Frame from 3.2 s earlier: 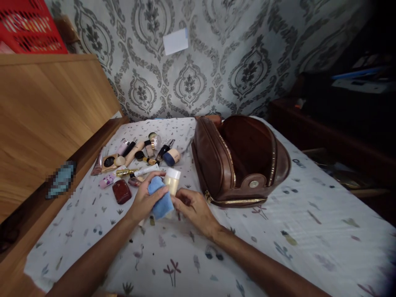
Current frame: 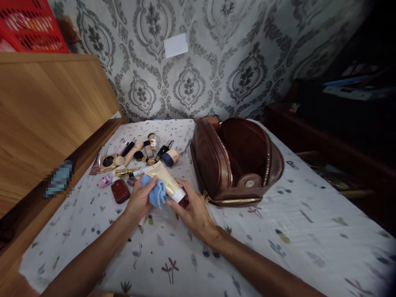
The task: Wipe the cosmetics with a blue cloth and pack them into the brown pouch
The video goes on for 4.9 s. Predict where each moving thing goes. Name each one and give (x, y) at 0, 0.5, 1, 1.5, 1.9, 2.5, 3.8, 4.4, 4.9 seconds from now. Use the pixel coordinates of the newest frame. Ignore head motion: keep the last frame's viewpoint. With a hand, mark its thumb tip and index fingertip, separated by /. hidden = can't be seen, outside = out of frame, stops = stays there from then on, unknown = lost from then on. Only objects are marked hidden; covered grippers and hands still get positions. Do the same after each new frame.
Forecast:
blue cloth: hidden (146, 181) (160, 191) (146, 185) (153, 197) (159, 197) (218, 184) stops
cream tube with white cap: (166, 180) (168, 181) (171, 196) (165, 194) (173, 203) (173, 192) (233, 129) hidden hidden
right hand: (168, 199)/(172, 181) (173, 196)/(173, 177) (169, 204)/(167, 187) (169, 204)/(168, 186) (158, 216)/(162, 189) (162, 208)/(165, 194) (248, 123)/(238, 116) unknown

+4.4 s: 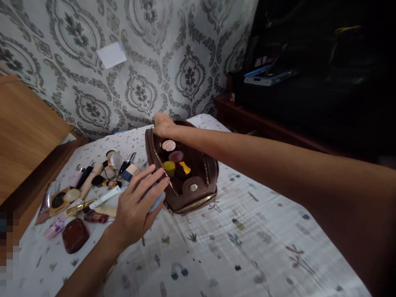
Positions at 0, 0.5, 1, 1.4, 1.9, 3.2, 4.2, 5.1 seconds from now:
blue cloth: (157, 201) (158, 201) (156, 202) (131, 212) (71, 214) (113, 204) (70, 188) (70, 182)
pink tube: (76, 177) (76, 177) (76, 177) (76, 177) (76, 177) (76, 177) (76, 175) (85, 170)
black bottle with silver neck: (126, 165) (126, 165) (126, 165) (126, 165) (126, 165) (123, 171) (134, 186) (134, 186)
left hand: (161, 194)/(170, 181) (161, 194)/(171, 180) (160, 196)/(170, 180) (130, 205)/(136, 192) (53, 193)/(71, 195) (116, 186)/(116, 177) (70, 180)/(69, 178) (62, 165)/(69, 164)

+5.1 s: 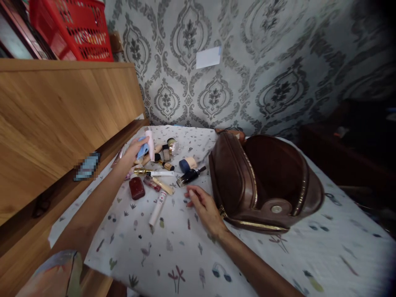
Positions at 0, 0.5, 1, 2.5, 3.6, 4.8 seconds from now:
blue cloth: (142, 148) (182, 191) (175, 198) (189, 191) (183, 200) (172, 187)
pink tube: (150, 144) (194, 183) (197, 215) (184, 227) (194, 219) (193, 189)
left hand: (145, 134)/(146, 136) (193, 175)/(188, 175) (190, 183)/(188, 189) (194, 190)/(194, 202) (188, 203)/(186, 196) (178, 178)/(180, 179)
right hand: (189, 189)/(185, 188) (187, 196)/(188, 179) (190, 219)/(184, 210) (193, 204)/(199, 225) (206, 211)/(210, 202) (201, 214)/(199, 201)

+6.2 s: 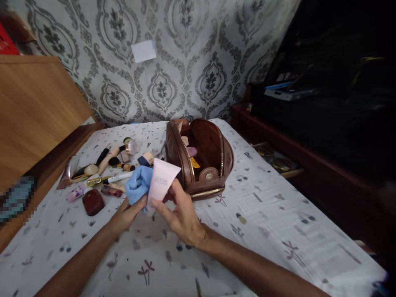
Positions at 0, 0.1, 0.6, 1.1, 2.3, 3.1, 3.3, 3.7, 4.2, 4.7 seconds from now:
blue cloth: (139, 184) (143, 184) (139, 182) (143, 185) (139, 182) (146, 184) (146, 185) (147, 187) (147, 187) (147, 190)
pink tube: (161, 181) (167, 178) (171, 186) (182, 199) (196, 124) (186, 132) (185, 133) (197, 127) hidden hidden
left hand: (144, 195)/(147, 187) (148, 198)/(152, 191) (142, 194)/(147, 210) (147, 196)/(155, 211) (156, 185)/(153, 182) (163, 186)/(154, 181) (162, 188)/(156, 185) (155, 200)/(156, 194) (154, 200)/(156, 193) (157, 193)/(158, 189)
right hand: (152, 200)/(157, 189) (155, 196)/(161, 182) (169, 188)/(167, 187) (191, 194)/(182, 178) (205, 113)/(203, 113) (190, 130)/(184, 131) (192, 126)/(187, 127) (197, 116)/(196, 113) unknown

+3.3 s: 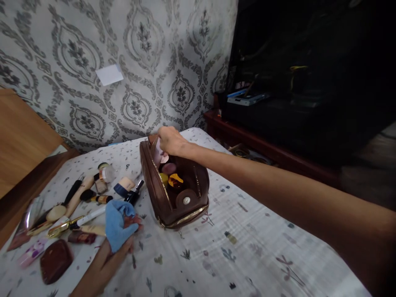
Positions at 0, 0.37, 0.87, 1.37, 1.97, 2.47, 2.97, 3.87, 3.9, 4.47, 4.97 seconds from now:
blue cloth: (119, 223) (122, 223) (122, 224) (125, 225) (127, 227) (130, 227) (130, 228) (127, 226) (127, 226) (131, 231) (124, 212)
pink tube: (159, 152) (168, 145) hidden hidden (171, 148) (171, 152) (171, 154) (177, 158) stops
left hand: (138, 222)/(133, 219) (132, 239)/(135, 228) (131, 240)/(135, 227) (136, 227)/(140, 219) (132, 246)/(138, 226) (132, 250)/(138, 229) (133, 248)/(139, 228) (132, 247)/(140, 229) (132, 248)/(141, 230) (131, 250)/(135, 241) (124, 212)/(121, 200)
right hand: (163, 145)/(158, 146) (164, 135)/(163, 132) unknown

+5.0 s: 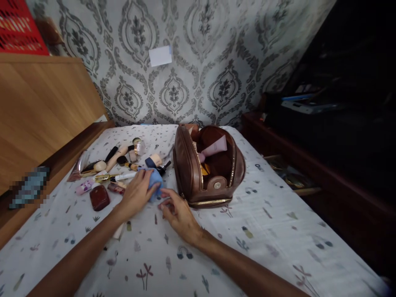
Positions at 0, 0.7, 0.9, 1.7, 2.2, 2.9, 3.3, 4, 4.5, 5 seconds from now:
blue cloth: (155, 181) (135, 196) (135, 194) (154, 202) (154, 202) (146, 194) (145, 202) (148, 202) (144, 200) (142, 198)
black bottle with silver neck: (162, 170) (153, 193) (152, 193) (168, 200) (168, 200) (157, 199) (159, 202) (162, 200) (158, 200) (159, 198)
left hand: (155, 181)/(153, 171) (139, 197)/(145, 186) (140, 194)/(145, 183) (156, 205)/(161, 192) (159, 208)/(159, 195) (148, 193)/(149, 194) (148, 212)/(156, 195) (153, 210)/(158, 194) (150, 196)/(148, 199) (148, 195)/(145, 197)
right hand: (162, 206)/(158, 192) (165, 195)/(166, 193) (166, 196)/(169, 200) (159, 202)/(165, 203) (159, 200)/(162, 204) (159, 202)/(163, 201) (160, 203)/(161, 198) (166, 196)/(166, 202) (166, 201)/(163, 197) (164, 200)/(166, 197)

